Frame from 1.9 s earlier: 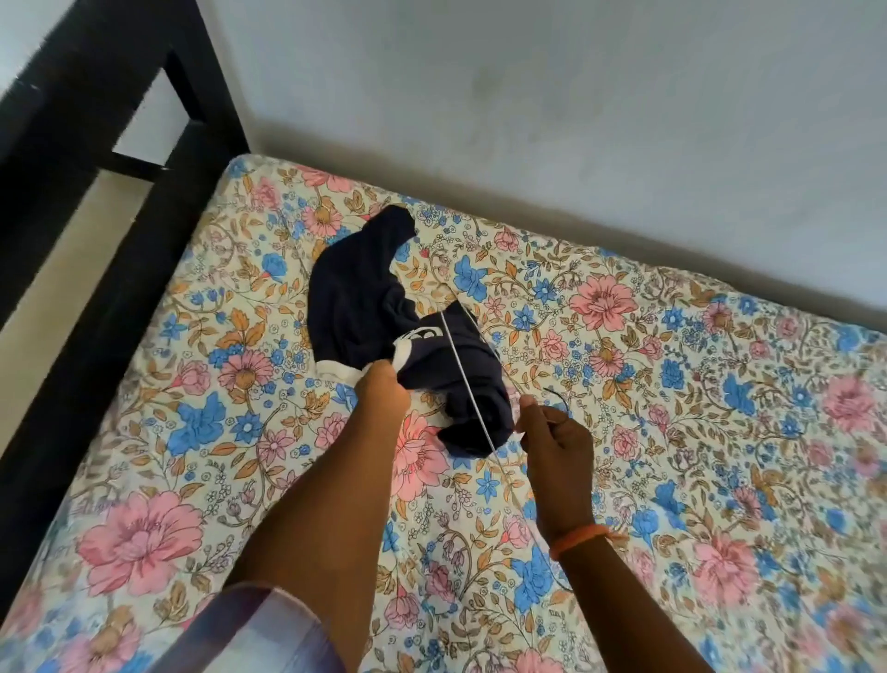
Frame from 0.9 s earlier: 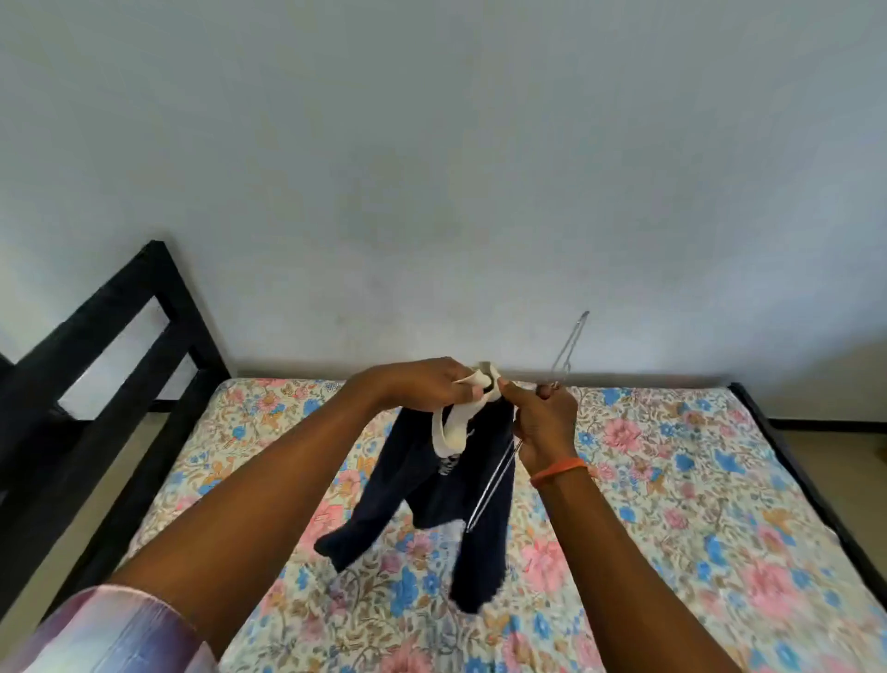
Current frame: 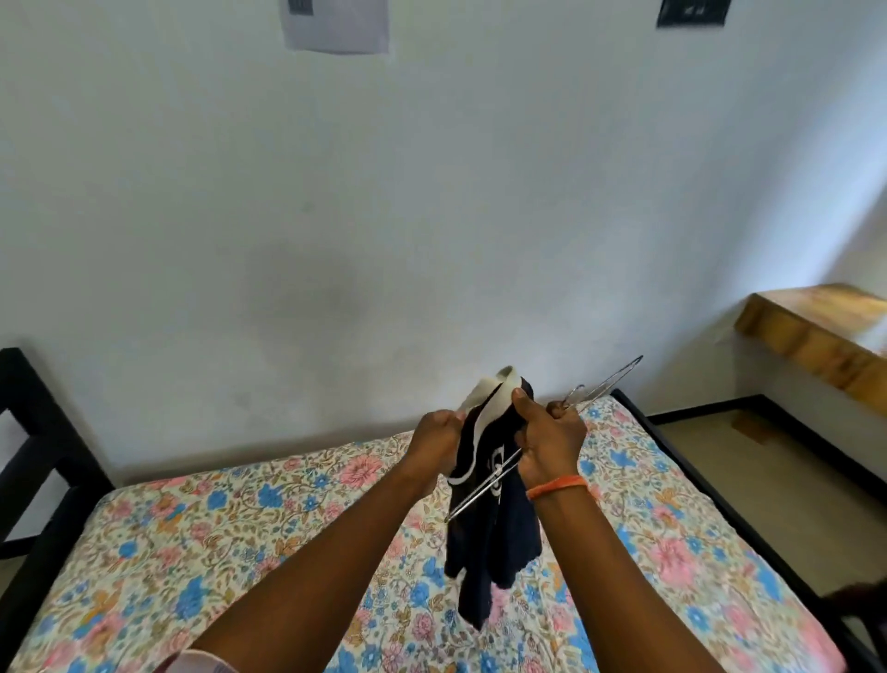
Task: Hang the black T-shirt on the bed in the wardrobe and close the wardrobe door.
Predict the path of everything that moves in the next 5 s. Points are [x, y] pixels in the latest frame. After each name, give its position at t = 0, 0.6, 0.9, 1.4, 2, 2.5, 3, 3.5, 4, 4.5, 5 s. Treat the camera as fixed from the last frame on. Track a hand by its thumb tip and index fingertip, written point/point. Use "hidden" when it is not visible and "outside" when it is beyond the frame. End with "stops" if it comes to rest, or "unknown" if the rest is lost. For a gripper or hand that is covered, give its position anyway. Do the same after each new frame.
black printed T-shirt: [492, 500] [394, 521] [392, 532] [434, 557] [365, 496] [396, 464] [401, 533] [450, 529] [457, 508] [435, 510] [462, 553]
wire clothes hanger: [547, 433] [556, 420] [544, 350] [490, 332] [430, 373] [407, 390] [430, 429] [461, 412] [499, 402] [514, 408] [514, 425]
left hand: [464, 416]/[474, 436] [449, 394]/[451, 396] [438, 422]/[450, 410] [420, 399]/[445, 402] [374, 309]/[387, 303] [362, 289]/[362, 305] [449, 379]/[451, 375] [414, 391]/[407, 384] [368, 399]/[365, 380] [343, 360]/[334, 368] [348, 358]/[351, 380]
right hand: [509, 395]/[539, 410] [585, 388]/[555, 430] [590, 320]/[552, 362] [535, 305]/[519, 363] [463, 377]/[430, 400] [442, 402]/[430, 454] [401, 429]/[408, 435] [439, 380]/[450, 422] [484, 358]/[489, 370] [516, 373]/[496, 382] [519, 389]/[487, 381]

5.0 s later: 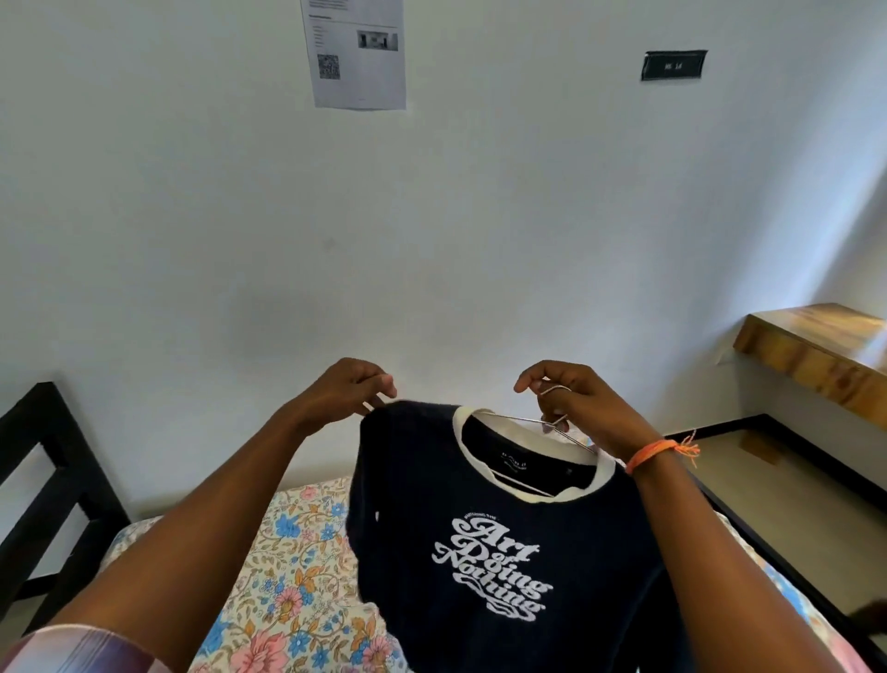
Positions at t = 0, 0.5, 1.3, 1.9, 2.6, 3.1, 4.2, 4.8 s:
black printed T-shirt: [506, 555] [549, 574] [553, 556] [603, 562] outside outside hidden hidden
wire clothes hanger: [547, 433] [557, 443] [575, 439] [668, 443] outside hidden hidden hidden
left hand: [390, 378]/[392, 399] [434, 439]/[440, 437] [451, 423]/[451, 440] [642, 431]/[641, 431] outside unknown
right hand: [550, 401]/[521, 394] [549, 394]/[524, 391] [566, 392]/[541, 379] [669, 397]/[653, 385] outside unknown

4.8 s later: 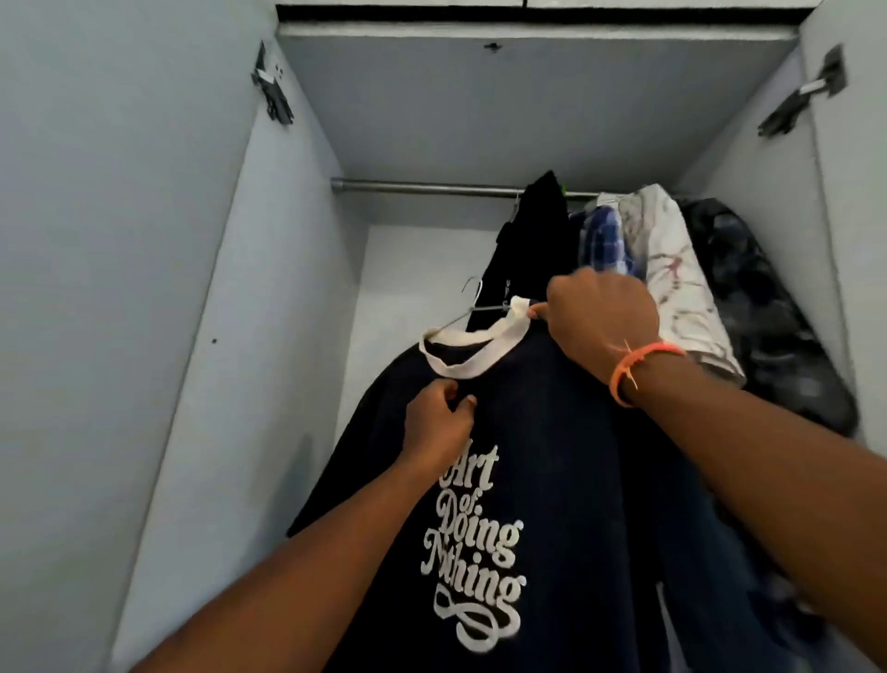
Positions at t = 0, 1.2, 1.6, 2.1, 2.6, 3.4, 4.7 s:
black printed T-shirt: [520, 506] [481, 345] [466, 344] [448, 376] stops
wire clothes hanger: [474, 311] [450, 226] [452, 232] hidden hidden hidden hidden
wardrobe door with paper notice: [97, 319] [97, 319] [97, 319] [97, 319] [97, 319] outside outside
left hand: [471, 394]/[464, 388] [454, 284]/[448, 272] [470, 296]/[464, 286] [456, 444]/[464, 430] unknown
right hand: [535, 299]/[561, 290] [482, 203]/[495, 197] [493, 250]/[510, 224] [500, 419]/[517, 403] outside unknown

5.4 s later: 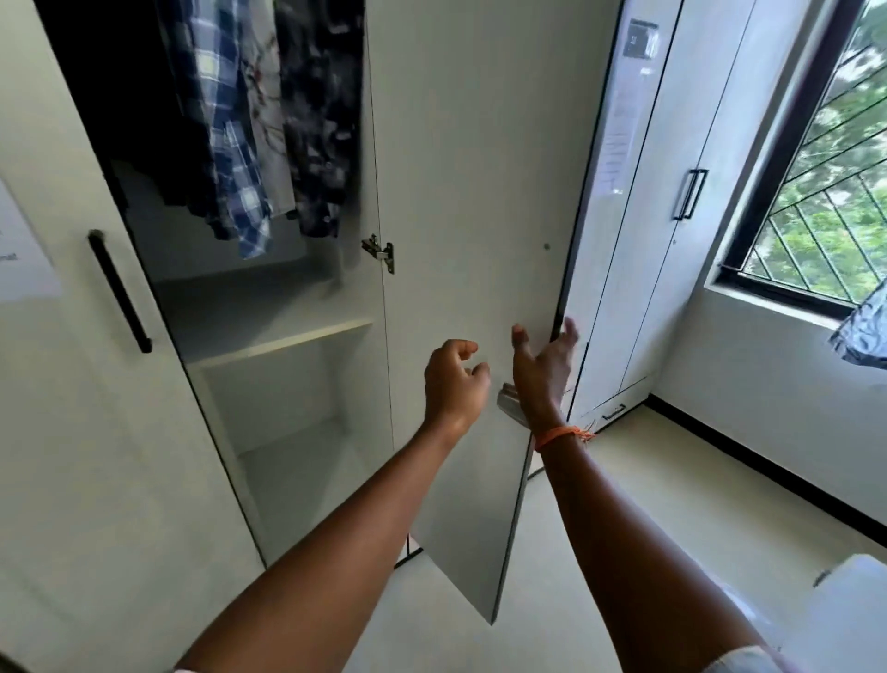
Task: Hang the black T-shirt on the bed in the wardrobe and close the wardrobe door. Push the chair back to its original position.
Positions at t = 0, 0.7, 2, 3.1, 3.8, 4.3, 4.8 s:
wardrobe door with paper notice: [83, 389] [83, 389] outside [33, 504] stops
wardrobe door with keyhole: [478, 278] [416, 280] [267, 229] [323, 534] stops
left hand: [482, 363]/[472, 345] [347, 363]/[352, 368] [128, 319]/[146, 321] [103, 405]/[88, 397] unknown
right hand: [518, 330]/[563, 322] [380, 353]/[385, 350] [186, 293]/[189, 311] [162, 380]/[192, 347] outside outside outside

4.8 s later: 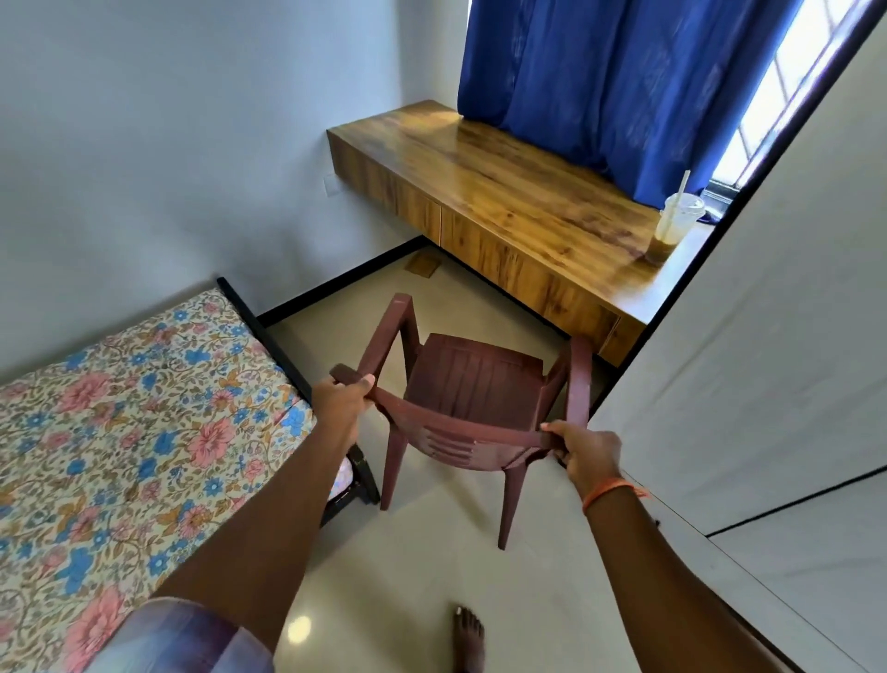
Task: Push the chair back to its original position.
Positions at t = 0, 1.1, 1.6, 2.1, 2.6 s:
maroon plastic chair: [468, 400] [387, 330] [366, 281] [321, 230] [320, 219]
left hand: [372, 380]/[358, 385] [307, 318]/[300, 321] [267, 275]/[256, 283] [260, 223]/[258, 224] [270, 211]/[267, 212]
right hand: [537, 427]/[556, 436] [421, 390]/[438, 390] [350, 318]/[367, 321] [327, 277]/[338, 281] [332, 267]/[345, 277]

